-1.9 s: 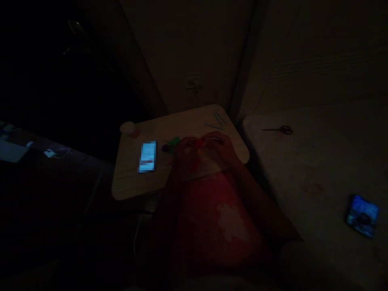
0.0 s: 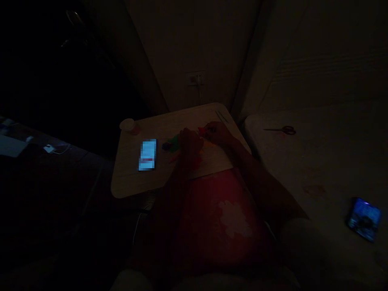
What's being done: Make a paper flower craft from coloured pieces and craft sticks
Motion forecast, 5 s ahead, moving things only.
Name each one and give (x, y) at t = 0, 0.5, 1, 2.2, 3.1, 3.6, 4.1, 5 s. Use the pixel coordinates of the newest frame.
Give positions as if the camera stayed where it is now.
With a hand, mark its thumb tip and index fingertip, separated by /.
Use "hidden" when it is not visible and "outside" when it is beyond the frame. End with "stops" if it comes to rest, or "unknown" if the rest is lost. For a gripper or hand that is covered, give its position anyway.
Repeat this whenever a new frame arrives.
small red flower-shaped piece: (202, 131) (207, 129) (204, 131) (200, 134) (194, 130) stops
left hand: (199, 136)/(197, 138) (201, 138)/(201, 138) (200, 138)/(200, 137) (200, 139)/(199, 139) (192, 136)/(192, 137) (180, 142)/(182, 142) (197, 156)/(193, 158) (201, 158)/(201, 159)
right hand: (203, 133)/(203, 133) (209, 131)/(207, 131) (206, 134)/(204, 133) (205, 136)/(201, 135) (206, 143)/(205, 135) (209, 140)/(205, 134) (208, 143)/(204, 142) (209, 141)/(206, 139)

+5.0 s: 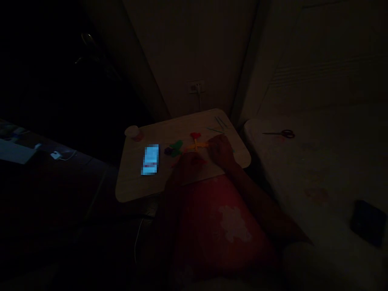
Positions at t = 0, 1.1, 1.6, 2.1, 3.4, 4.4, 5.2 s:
left hand: (202, 162)/(202, 163) (202, 160)/(202, 163) (204, 163)/(203, 162) (202, 160)/(202, 160) (191, 157)/(190, 168) (199, 158)/(201, 163) (202, 162)/(203, 159)
right hand: (210, 145)/(208, 143) (205, 156)/(206, 159) (203, 162)/(206, 164) (208, 154)/(209, 158) (209, 151)/(205, 151) (206, 156)/(210, 159) (204, 159)/(207, 162)

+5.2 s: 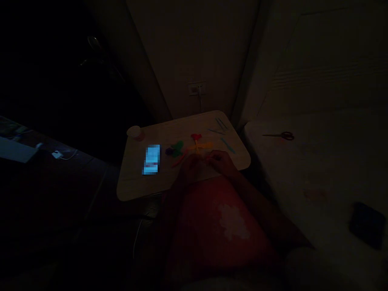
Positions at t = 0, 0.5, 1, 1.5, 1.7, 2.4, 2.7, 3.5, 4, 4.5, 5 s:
left hand: (202, 163)/(203, 160) (201, 162)/(201, 163) (202, 163)/(200, 166) (203, 163)/(198, 168) (201, 161)/(201, 165) (203, 165)/(198, 166) (200, 162)/(196, 163) (202, 162)/(201, 163) (201, 161)/(200, 161) (200, 161)/(200, 161) (199, 161)/(200, 166)
right hand: (205, 159)/(208, 163) (202, 163)/(203, 167) (201, 164)/(200, 166) (200, 166)/(201, 167) (200, 166)/(200, 166) (200, 165)/(202, 169) (202, 161)/(204, 170) (203, 162)/(203, 162) (200, 161)/(202, 161) (201, 161)/(201, 162) (203, 160)/(205, 168)

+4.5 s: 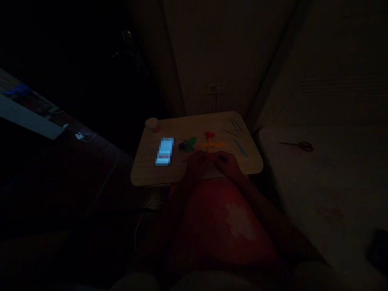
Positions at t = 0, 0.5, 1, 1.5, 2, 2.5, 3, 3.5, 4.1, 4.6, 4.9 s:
larger red craft piece: (211, 158) (210, 159) (209, 158) (201, 158) (202, 160) (202, 159) (202, 160) (201, 159) (204, 157) (208, 157) (209, 158)
left hand: (211, 158)/(211, 159) (210, 158)/(210, 163) (211, 160)/(209, 155) (209, 159)/(208, 154) (206, 156)/(205, 162) (208, 158)/(207, 160) (206, 156)/(204, 163) (205, 156)/(204, 160) (207, 156)/(207, 156) (209, 157)/(208, 156) (209, 158)/(209, 158)
right hand: (212, 159)/(212, 159) (214, 158)/(215, 166) (214, 159)/(215, 161) (215, 159)/(216, 161) (215, 157)/(217, 165) (218, 157)/(219, 160) (218, 154)/(220, 166) (218, 155)/(218, 161) (217, 155)/(218, 158) (212, 160)/(213, 161) (211, 161)/(211, 160)

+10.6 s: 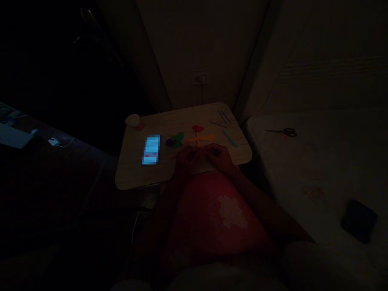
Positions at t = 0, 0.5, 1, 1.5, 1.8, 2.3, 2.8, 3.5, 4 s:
left hand: (201, 152)/(200, 154) (199, 152)/(200, 155) (197, 150)/(200, 153) (198, 151)/(195, 150) (200, 153)/(196, 150) (204, 156)/(201, 150) (205, 159)/(202, 162) (202, 153)/(200, 162) (205, 160)/(205, 161)
right hand: (204, 153)/(204, 152) (202, 154)/(203, 151) (210, 150)/(208, 149) (214, 149)/(209, 144) (214, 148)/(210, 145) (201, 154)/(202, 153) (203, 158)/(207, 164) (203, 156)/(204, 157) (203, 154)/(207, 164)

